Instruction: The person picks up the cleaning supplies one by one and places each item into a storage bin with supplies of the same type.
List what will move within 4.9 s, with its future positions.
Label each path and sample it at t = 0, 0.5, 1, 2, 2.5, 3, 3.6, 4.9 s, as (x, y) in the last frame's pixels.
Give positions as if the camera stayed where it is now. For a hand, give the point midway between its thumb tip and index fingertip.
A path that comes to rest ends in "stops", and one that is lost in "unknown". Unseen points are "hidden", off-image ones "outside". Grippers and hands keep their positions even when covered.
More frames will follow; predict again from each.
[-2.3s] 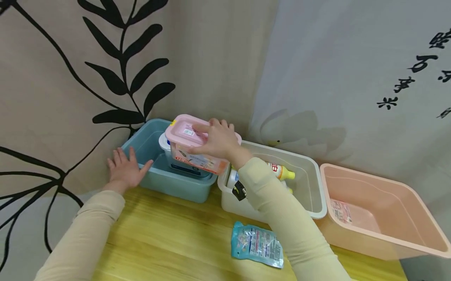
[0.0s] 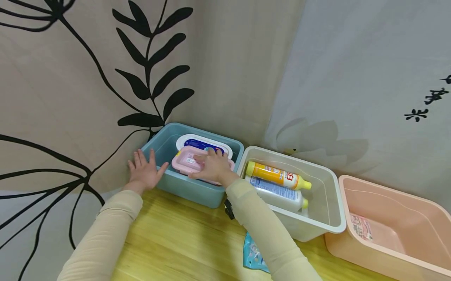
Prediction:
right hand: (187, 165) (186, 166) (189, 168) (201, 159) (209, 158) (222, 163) (238, 168) (273, 181)

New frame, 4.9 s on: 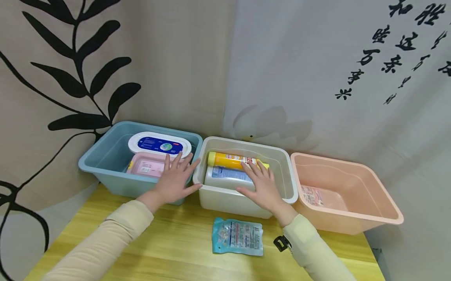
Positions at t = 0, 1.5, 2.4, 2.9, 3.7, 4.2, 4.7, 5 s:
right hand: (235, 175) (239, 236) (228, 245) (228, 244) (226, 245) (227, 243) stops

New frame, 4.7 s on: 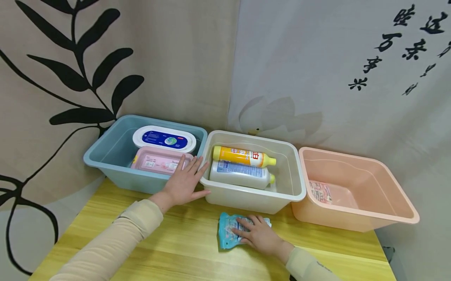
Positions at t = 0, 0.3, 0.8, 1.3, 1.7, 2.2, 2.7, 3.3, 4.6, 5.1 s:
blue refill pouch: (244, 232) (246, 232) (250, 231) (253, 230) (255, 230) (262, 227) (269, 224) (283, 212) (305, 191) (312, 183)
right hand: (230, 236) (233, 235) (236, 236) (239, 235) (243, 236) (249, 233) (256, 230) (268, 218) (291, 194) (300, 185)

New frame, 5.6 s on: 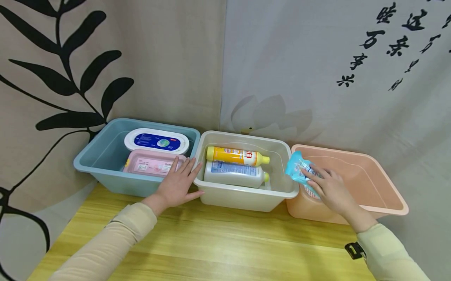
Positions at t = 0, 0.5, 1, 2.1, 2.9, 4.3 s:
blue refill pouch: (309, 176) (312, 171) (315, 165) (318, 170) (320, 175) (315, 188)
right hand: (299, 176) (303, 170) (307, 163) (309, 166) (311, 171) unknown

